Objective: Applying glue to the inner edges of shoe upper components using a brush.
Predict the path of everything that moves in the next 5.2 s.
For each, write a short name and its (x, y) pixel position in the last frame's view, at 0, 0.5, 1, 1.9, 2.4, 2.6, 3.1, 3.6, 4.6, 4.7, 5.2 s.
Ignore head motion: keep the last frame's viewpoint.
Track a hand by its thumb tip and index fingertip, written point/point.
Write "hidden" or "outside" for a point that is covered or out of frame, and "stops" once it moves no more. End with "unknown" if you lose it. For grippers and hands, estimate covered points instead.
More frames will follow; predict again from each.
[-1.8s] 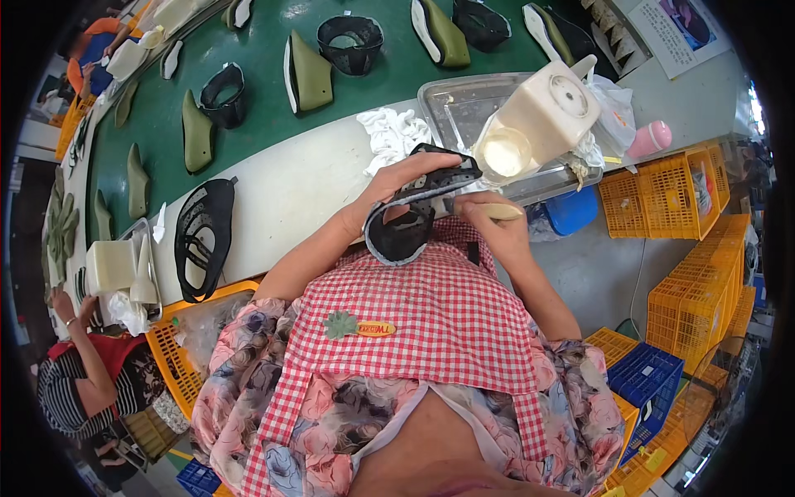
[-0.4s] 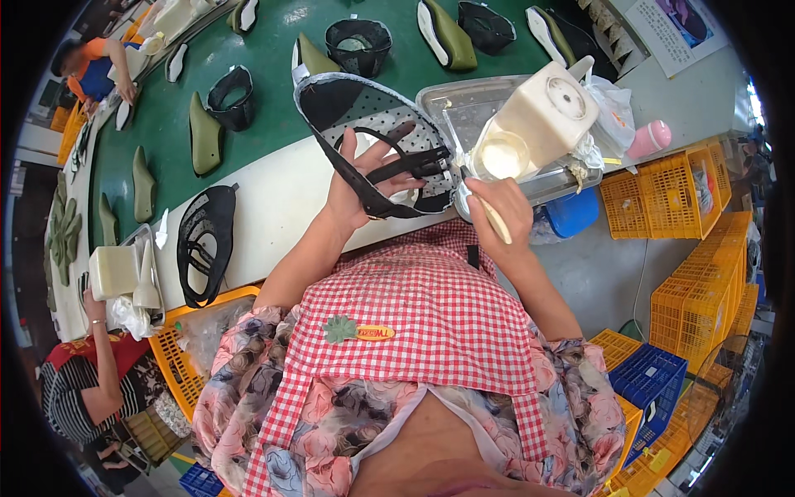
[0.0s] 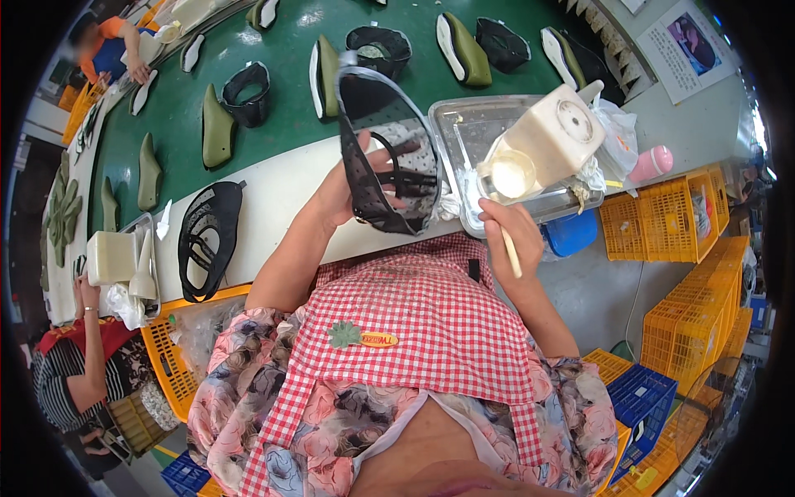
wooden-handled glue brush: (501, 227) (390, 199) (390, 154) (429, 173) (433, 183) (437, 178) (488, 127) (501, 192) (534, 197) (532, 197) (512, 205)
black mesh shoe upper: (388, 152) (404, 195) (395, 195) (191, 124) stops
black mesh shoe upper: (210, 236) (210, 236) (210, 236) (210, 236) (218, 241) (218, 239) (359, 196) (398, 246) (413, 205) (415, 205) (410, 230)
left hand: (361, 125)/(408, 150) (398, 176)/(410, 172) (349, 213)/(362, 203) (157, 150)/(160, 152) (215, 234)/(204, 232) (209, 224)/(200, 225) (324, 165)/(315, 163) (408, 229)/(434, 191) (463, 197)/(470, 204) (464, 197)/(471, 204) (452, 187)/(457, 192)
right hand: (482, 220)/(483, 206) (401, 210)/(382, 205) (400, 175)/(375, 160) (425, 186)/(411, 172) (419, 193)/(421, 188) (423, 191)/(426, 185) (453, 151)/(465, 123) (482, 208)/(485, 195) (520, 194)/(523, 187) (520, 194)/(522, 185) (503, 204)/(506, 195)

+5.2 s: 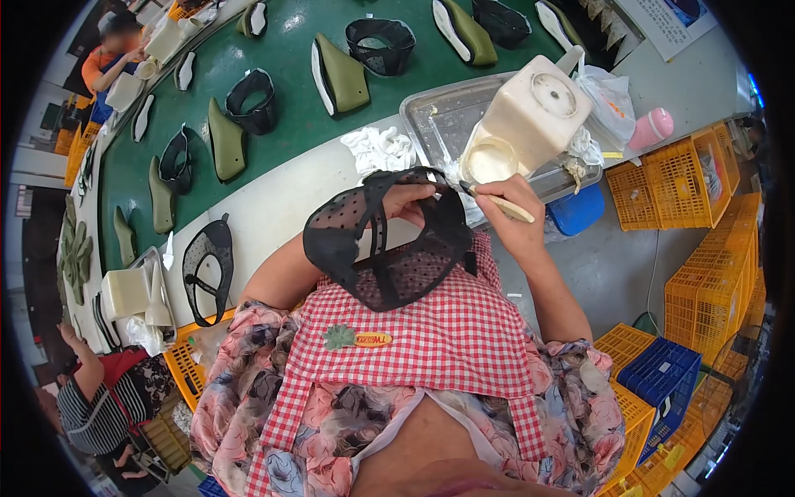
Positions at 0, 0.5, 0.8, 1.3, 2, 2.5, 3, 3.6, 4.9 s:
wooden-handled glue brush: (489, 199) (504, 197) (507, 205) (511, 204) (509, 211) (484, 180) (513, 180) (483, 215) (470, 192)
black mesh shoe upper: (388, 239) (386, 232) (385, 223) (389, 219) (391, 211) (398, 198) (395, 193) (394, 191) (388, 161)
left hand: (430, 188)/(438, 192) (425, 169)/(438, 169) (413, 159)/(429, 154) (412, 149)/(427, 147) (404, 140)/(414, 130) (403, 133)/(407, 105) (418, 158)/(430, 148) (417, 151)/(431, 139) (366, 110)/(406, 112)
right hand: (480, 199)/(482, 190) (489, 193)/(493, 185) (497, 201)/(500, 193) (502, 201)/(504, 194) (496, 208)/(494, 197) (456, 192)/(476, 168) (501, 174)/(498, 161) (471, 212)/(469, 202) (447, 208)/(460, 182)

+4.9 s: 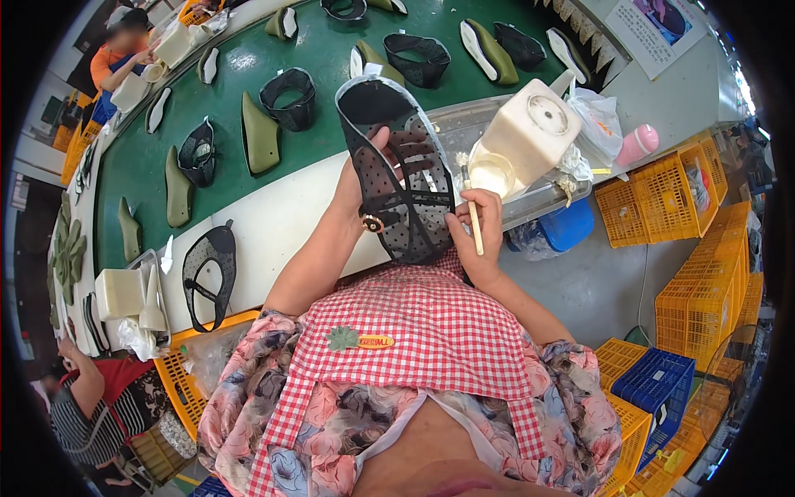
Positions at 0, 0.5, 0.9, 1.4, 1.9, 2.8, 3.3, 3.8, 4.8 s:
wooden-handled glue brush: (471, 204) (474, 201) (473, 195) (472, 220) (477, 230) (469, 237) (464, 252) (462, 249) (418, 193)
black mesh shoe upper: (397, 171) (390, 173) (392, 166) (381, 158) (402, 183) (416, 223) (410, 223) (397, 208) (376, 229)
left hand: (379, 123)/(414, 127) (365, 138)/(422, 155) (369, 133)/(420, 149) (354, 128)/(412, 143) (394, 167)/(432, 166) (402, 215)/(446, 195) (400, 223)/(437, 179) (392, 203)/(413, 158) (372, 196)/(381, 186)
right hand: (449, 218)/(462, 194) (460, 204)/(465, 187) (463, 199)/(462, 185) (464, 223)/(463, 211) (465, 230)/(465, 221) (458, 236)/(453, 231) (456, 254)/(446, 251) (455, 247)/(444, 244) (418, 220)/(402, 207)

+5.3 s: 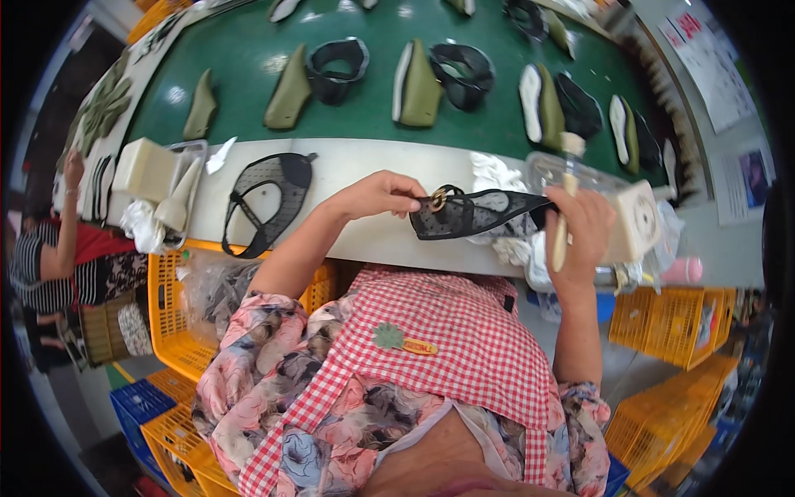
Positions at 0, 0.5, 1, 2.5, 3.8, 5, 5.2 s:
wooden-handled glue brush: (566, 199) (541, 205) (541, 227) (543, 249) (565, 255) (547, 267) (554, 270)
black mesh shoe upper: (478, 214) (277, 59) (256, 73) stops
black mesh shoe upper: (266, 201) (266, 201) (266, 201) (461, 259) (459, 237) stops
left hand: (414, 206)/(423, 204) (235, 83)/(238, 76) (203, 95)/(204, 98) (472, 249)/(493, 230) (489, 236)/(500, 245) (492, 224)/(499, 229) (492, 210)/(503, 212)
right hand: (550, 217)/(548, 198) (528, 217)/(529, 198) (528, 240)/(529, 223) (522, 254)/(531, 236) (558, 253)/(558, 244) (538, 265)/(542, 255) (549, 271)/(552, 262)

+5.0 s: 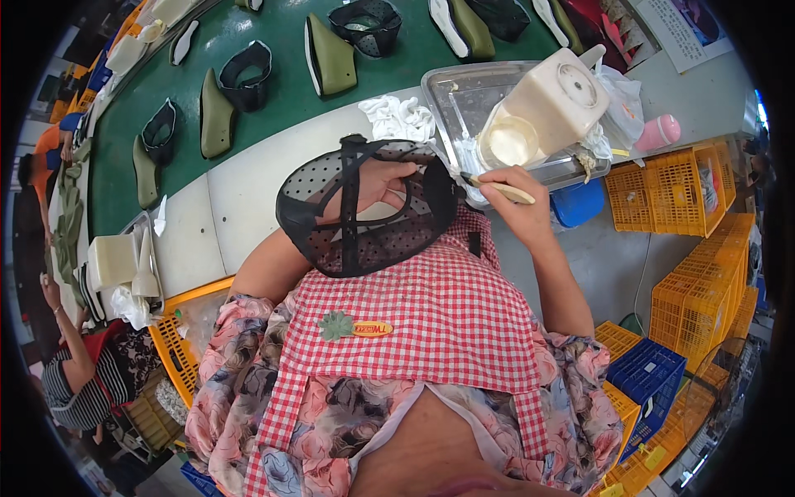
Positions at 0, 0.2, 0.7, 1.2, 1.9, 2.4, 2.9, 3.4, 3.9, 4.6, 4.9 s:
wooden-handled glue brush: (494, 188) (504, 189) (503, 208) (535, 185) (514, 193) (525, 188) (480, 212) (479, 176) (494, 158) (469, 142) (511, 197)
black mesh shoe upper: (366, 206) (366, 201) (376, 189) (404, 186) (388, 174) (393, 169) (388, 152) (390, 129) (399, 157) (391, 149) (386, 144)
left hand: (415, 167)/(430, 168) (408, 153)/(424, 149) (409, 135)/(424, 128) (444, 142)/(458, 138) (418, 121)/(434, 112) (407, 105)/(425, 92) (384, 92)/(396, 74) (355, 68)/(368, 45) (392, 140)/(426, 126) (370, 130)/(413, 141) (362, 122)/(404, 137)
right hand: (484, 189)/(483, 177) (498, 191)/(498, 180) (491, 205)/(492, 196) (527, 183)/(530, 175) (505, 189)/(507, 180) (508, 183)/(513, 173) (471, 215)/(475, 202) (445, 197)/(460, 168) (457, 178)/(476, 155) (471, 154)/(469, 148) (502, 199)/(500, 188)

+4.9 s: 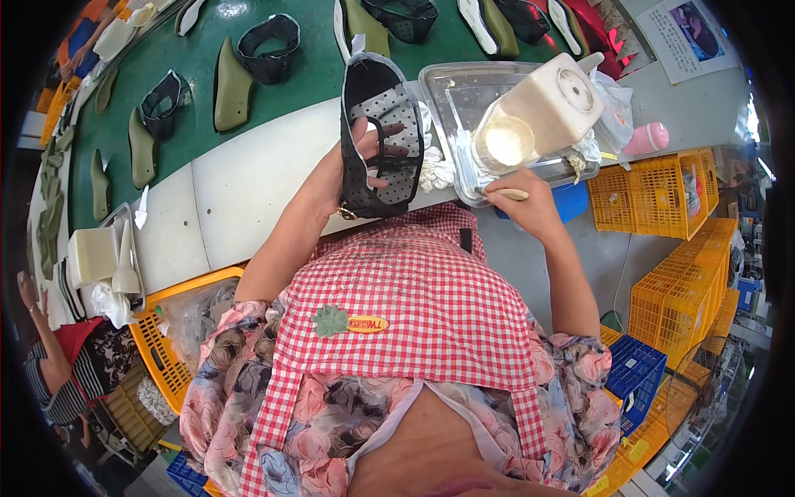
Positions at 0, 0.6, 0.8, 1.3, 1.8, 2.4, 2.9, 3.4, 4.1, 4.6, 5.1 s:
wooden-handled glue brush: (502, 194) (505, 181) (490, 161) (468, 192) (465, 191) (466, 201) (465, 198) (477, 187) (456, 225) (456, 203) (463, 160)
black mesh shoe upper: (381, 137) (374, 132) (378, 131) (359, 125) (363, 116) (401, 178) (401, 191) (398, 196) (395, 173) (391, 179) (361, 201)
left hand: (360, 113)/(398, 130) (349, 105)/(401, 123) (354, 102)/(406, 122) (333, 95)/(393, 110) (333, 89)/(399, 105) (393, 165)/(409, 147) (409, 184)/(430, 155) (415, 181)/(444, 151) (400, 162)/(425, 126) (389, 168)/(420, 125) (344, 182)/(400, 140)
right hand: (492, 196)/(491, 186) (490, 176)/(489, 169) (477, 162)/(481, 147) (457, 191)/(460, 177) (456, 191)/(459, 178) (454, 201)/(454, 191) (450, 197)/(452, 188) (463, 188)/(463, 179) (444, 231)/(438, 222) (440, 208)/(436, 200) (453, 162)/(450, 152)

